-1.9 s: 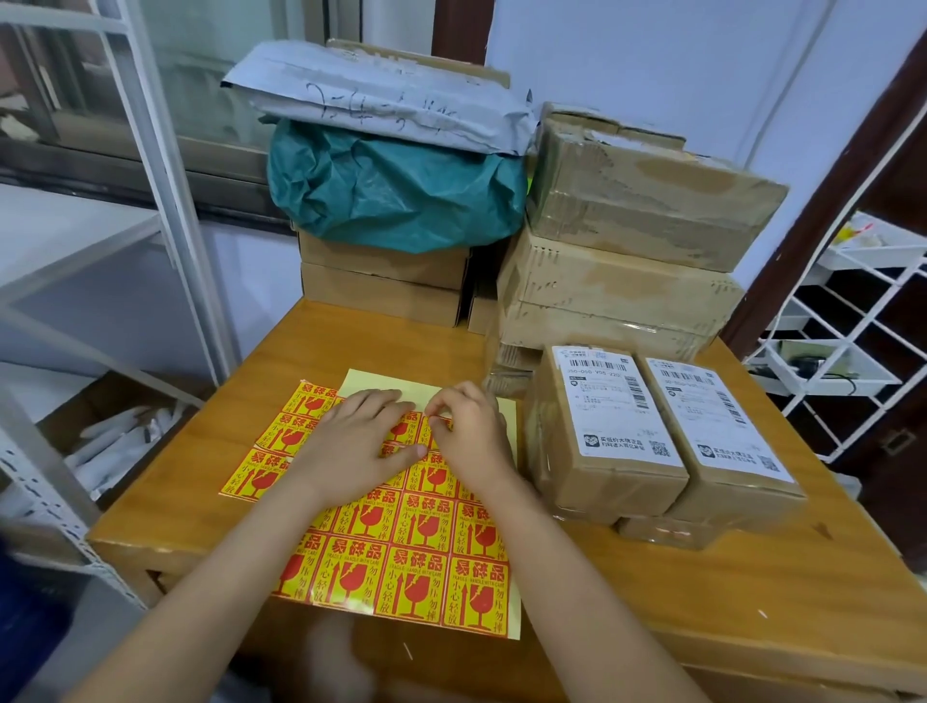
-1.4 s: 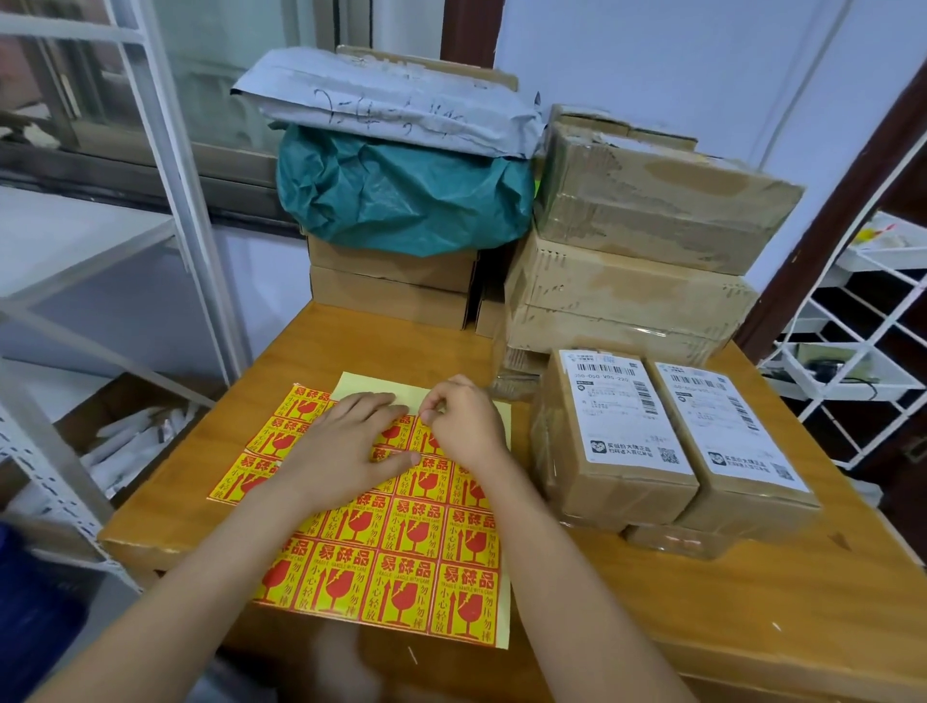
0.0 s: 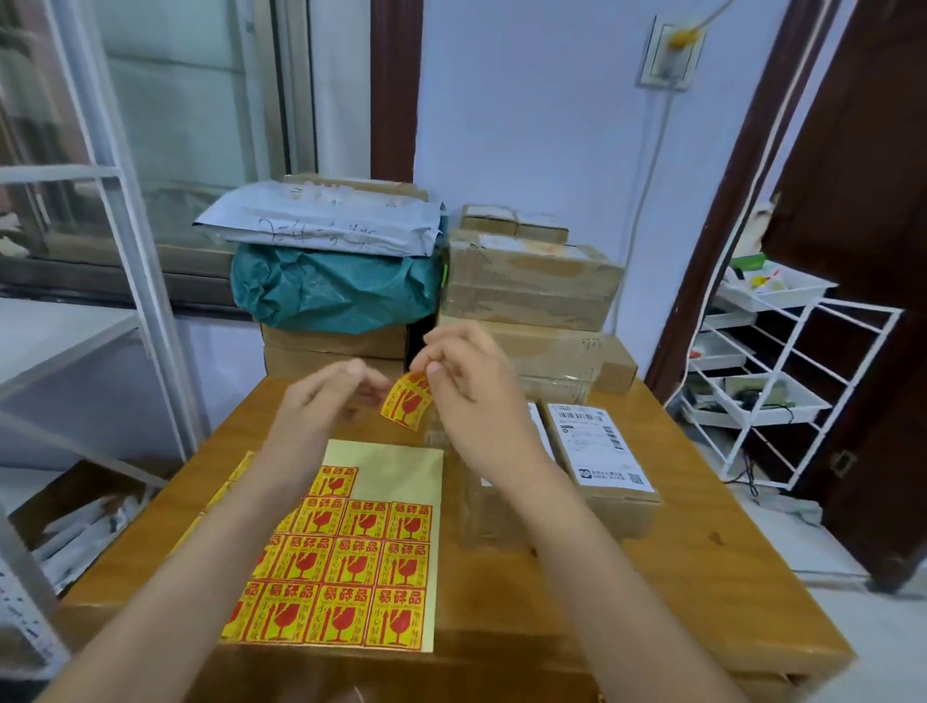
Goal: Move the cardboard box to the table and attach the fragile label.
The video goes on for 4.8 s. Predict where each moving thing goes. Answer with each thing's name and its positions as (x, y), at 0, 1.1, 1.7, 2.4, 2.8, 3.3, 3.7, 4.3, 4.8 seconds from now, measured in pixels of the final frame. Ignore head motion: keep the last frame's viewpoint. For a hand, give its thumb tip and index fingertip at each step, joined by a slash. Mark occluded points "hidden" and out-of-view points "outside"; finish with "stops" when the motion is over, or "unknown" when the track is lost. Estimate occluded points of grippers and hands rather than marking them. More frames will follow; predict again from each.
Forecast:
yellow and red fragile sticker: (407, 401) (528, 403) (513, 431) (512, 437) (510, 438) (506, 441) stops
left hand: (367, 363)/(395, 388) (495, 384)/(501, 399) (489, 412)/(485, 432) (491, 427)/(482, 438) (488, 412)/(465, 403) (474, 409)/(462, 413) (488, 410)/(464, 414) (484, 416)/(470, 416) (468, 421)/(465, 417)
right hand: (433, 360)/(411, 371) (545, 394)/(543, 409) (526, 424)/(533, 437) (517, 437)/(533, 439) (526, 412)/(535, 423) (521, 415)/(524, 410) (515, 413)/(522, 410) (509, 422)/(521, 405) (527, 421)/(516, 405)

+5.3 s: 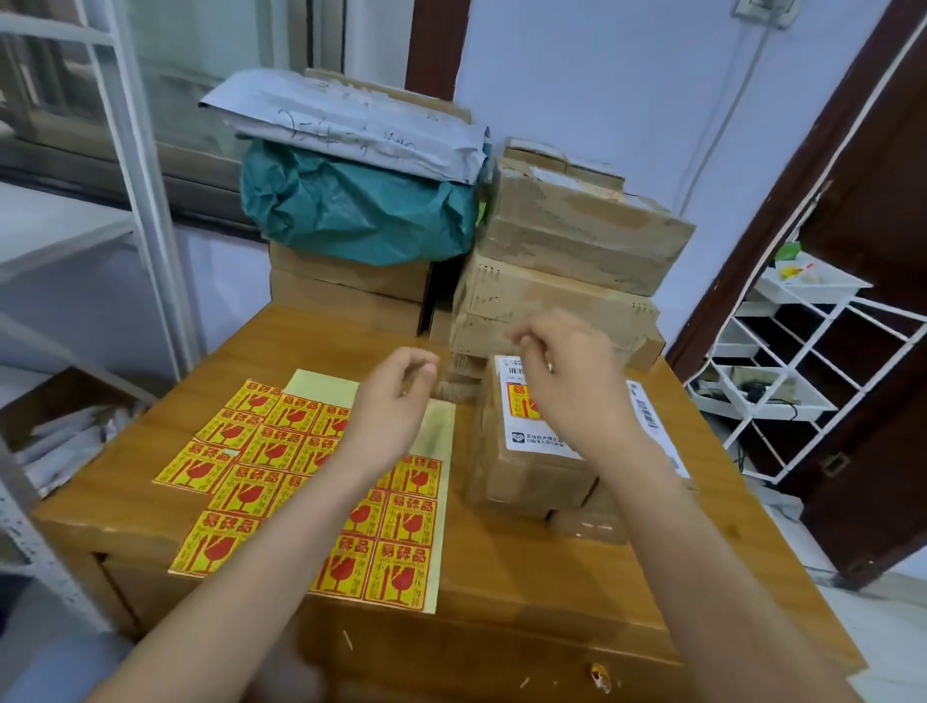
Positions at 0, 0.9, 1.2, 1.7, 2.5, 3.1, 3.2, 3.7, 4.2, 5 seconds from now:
yellow and red fragile sticker: (335, 422) (335, 422) (335, 422) (340, 423) (348, 399) (360, 337) (385, 318) (581, 319) (641, 345) (630, 404)
left hand: (429, 359)/(441, 353) (309, 402)/(323, 393) (346, 414)/(336, 394) (354, 453)/(337, 392) (342, 397)/(335, 384) (349, 334)/(354, 351) (368, 318)/(377, 333) (557, 302)/(559, 329) (620, 328)/(616, 357) (611, 393)/(593, 414)
right hand: (534, 332)/(508, 332) (371, 408)/(358, 402) (362, 407)/(352, 413) (367, 401)/(357, 411) (376, 386)/(366, 391) (382, 336)/(377, 305) (404, 321)/(406, 273) (607, 304)/(611, 312) (659, 347)/(656, 357) (641, 403)/(653, 421)

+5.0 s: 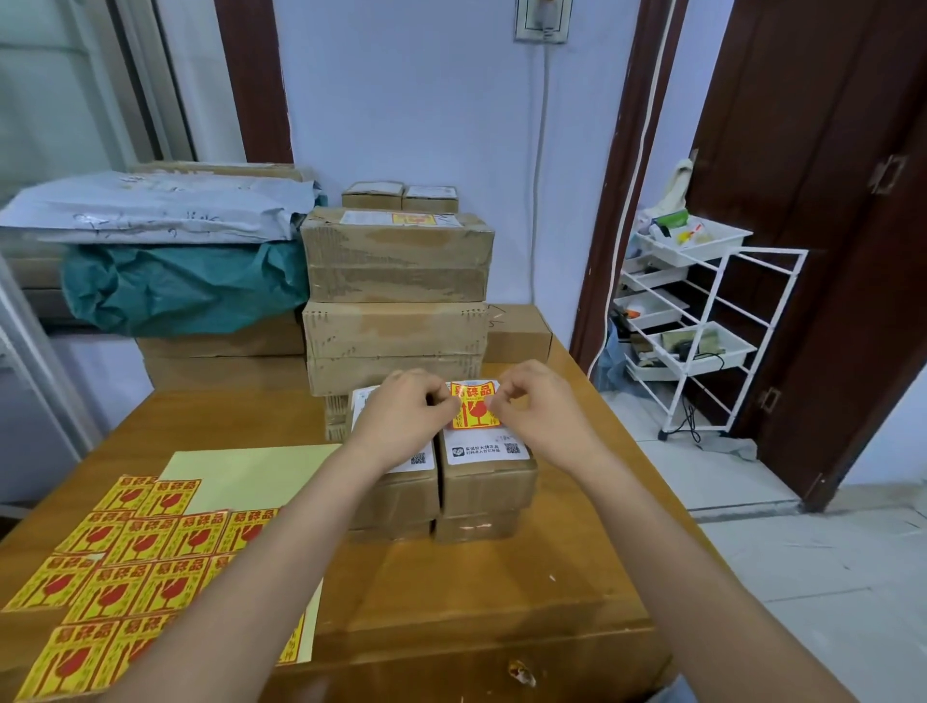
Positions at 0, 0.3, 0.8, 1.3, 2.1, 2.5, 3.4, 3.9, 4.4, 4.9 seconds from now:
left hand: (455, 399)/(443, 422) (461, 404)/(442, 421) (440, 397)/(439, 389) (472, 403)/(464, 381) (452, 400)/(456, 394) (472, 410)/(458, 388) (447, 399)/(455, 395) (500, 372)/(496, 365) (595, 339)/(589, 353) (532, 379)/(508, 373)
right hand: (485, 401)/(498, 414) (483, 406)/(499, 418) (492, 395)/(503, 367) (489, 405)/(474, 392) (508, 407)/(489, 391) (490, 408)/(476, 391) (506, 412)/(492, 389) (516, 391)/(505, 377) (622, 376)/(608, 371) (587, 379)/(579, 371)

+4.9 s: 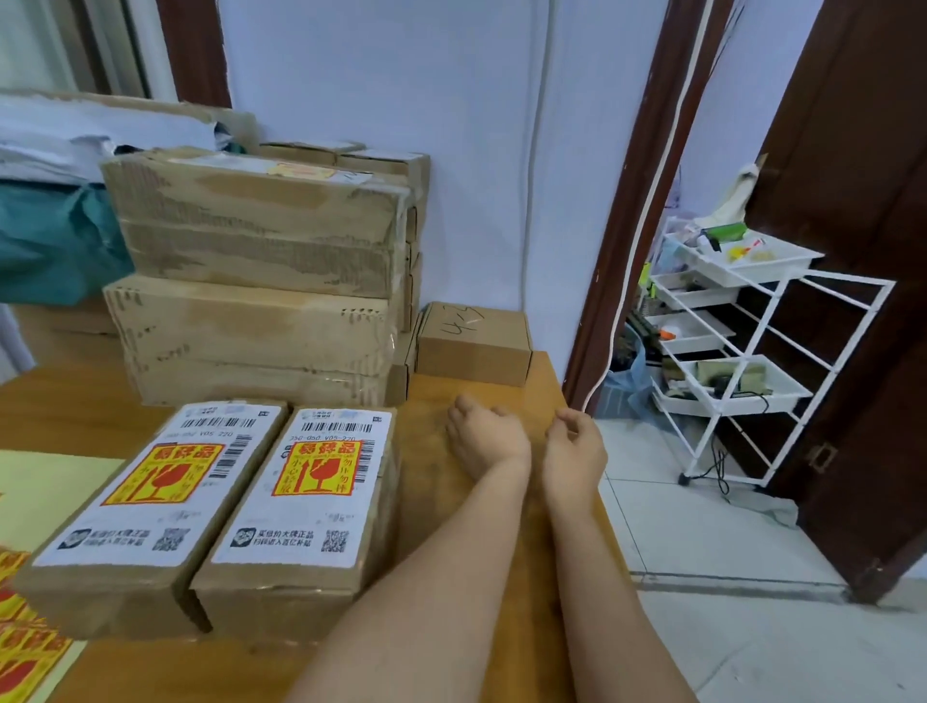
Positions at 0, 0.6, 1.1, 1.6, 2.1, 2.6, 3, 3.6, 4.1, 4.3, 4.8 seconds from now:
small cardboard box marked 4-3: (474, 342) (474, 342) (479, 336) (513, 362) (547, 376) (604, 415) (381, 426) (64, 469) (73, 456) (96, 452) (145, 446)
left hand: (488, 410)/(463, 397) (451, 359)/(411, 339) (463, 349)/(431, 328) (466, 350)/(460, 352) (496, 375)/(486, 363) (530, 391)/(513, 376) (214, 389)/(242, 313) outside outside outside/(10, 409) (17, 575)/(22, 416)
right hand: (560, 421)/(552, 408) (535, 368)/(548, 346) (516, 359)/(544, 337) (565, 370)/(572, 363) (604, 409)/(617, 390) (723, 477)/(745, 441) (681, 472)/(709, 389) (259, 464)/(327, 401) (195, 511)/(346, 429) (82, 581)/(317, 448) (128, 588)/(298, 482)

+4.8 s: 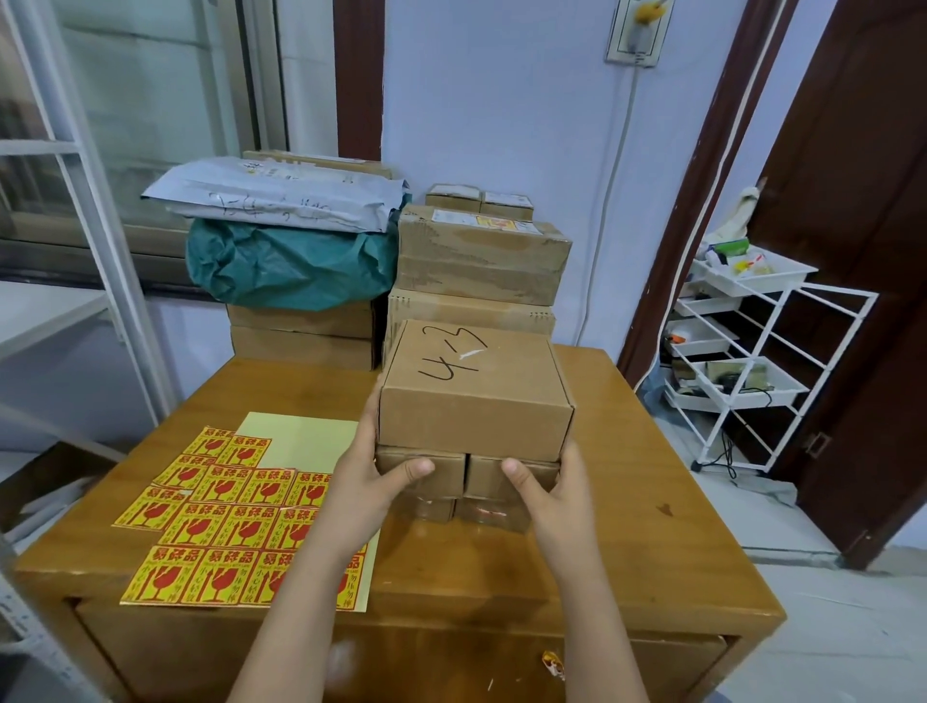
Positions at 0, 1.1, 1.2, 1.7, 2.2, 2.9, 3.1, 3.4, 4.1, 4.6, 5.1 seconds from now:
yellow and red fragile sticker: (245, 451) (245, 451) (245, 451) (245, 451) (245, 451) (245, 451) (245, 451) (245, 451) (245, 451) (238, 450) (242, 431)
left hand: (442, 448)/(388, 375) (428, 503)/(389, 420) (427, 500)/(391, 420) (436, 486)/(394, 421) (411, 483)/(369, 411) (228, 447)/(214, 424) (237, 447)/(225, 418) (248, 461)/(232, 424) (237, 452)/(227, 414) (253, 461)/(235, 426) (243, 441)/(226, 415)
right hand: (501, 453)/(534, 415) (510, 514)/(540, 451) (513, 515)/(538, 455) (506, 489)/(522, 464) (544, 495)/(529, 503) (257, 468)/(267, 429) (256, 436)/(266, 408) (251, 441)/(249, 417) (253, 439)/(247, 429) (251, 429)/(249, 429) (258, 413)/(256, 417)

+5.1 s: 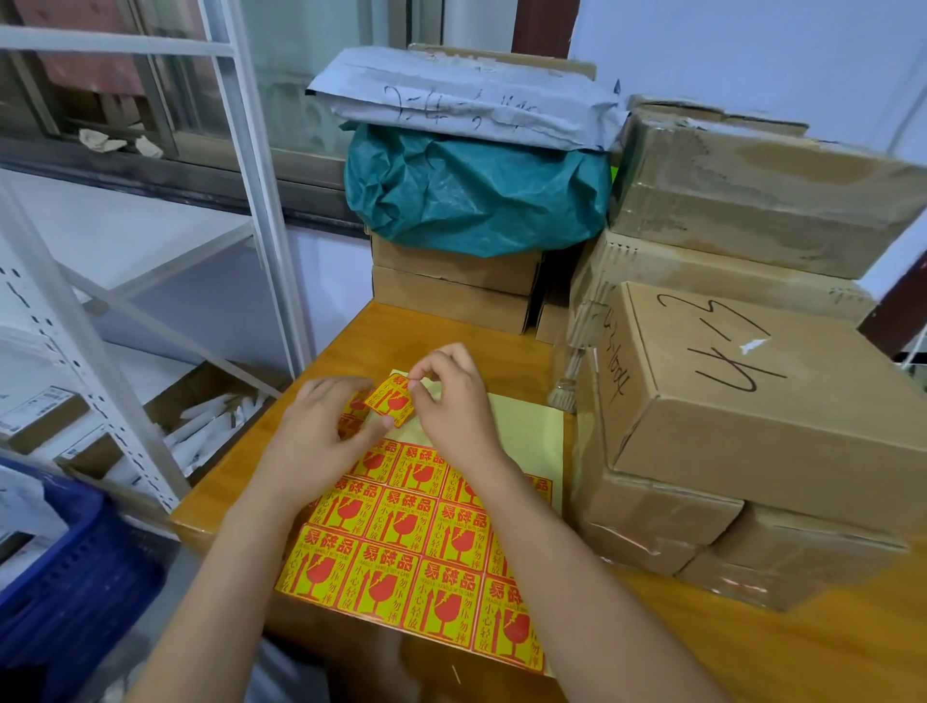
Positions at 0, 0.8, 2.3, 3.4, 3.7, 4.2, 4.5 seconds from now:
yellow and red fragile sticker: (394, 397) (370, 305) (821, 311) (773, 349) (747, 345) (731, 348) (729, 348)
left hand: (398, 413)/(376, 374) (320, 300)/(359, 306) (792, 296)/(763, 347) (749, 322)/(744, 331) (761, 298)/(700, 274) (724, 303)/(659, 266) (684, 297)/(646, 266)
right hand: (410, 378)/(409, 382) (435, 295)/(431, 277) (876, 314)/(900, 368) (847, 324)/(837, 349) (785, 299)/(783, 267) (780, 317)/(812, 309) (825, 323)/(817, 324)

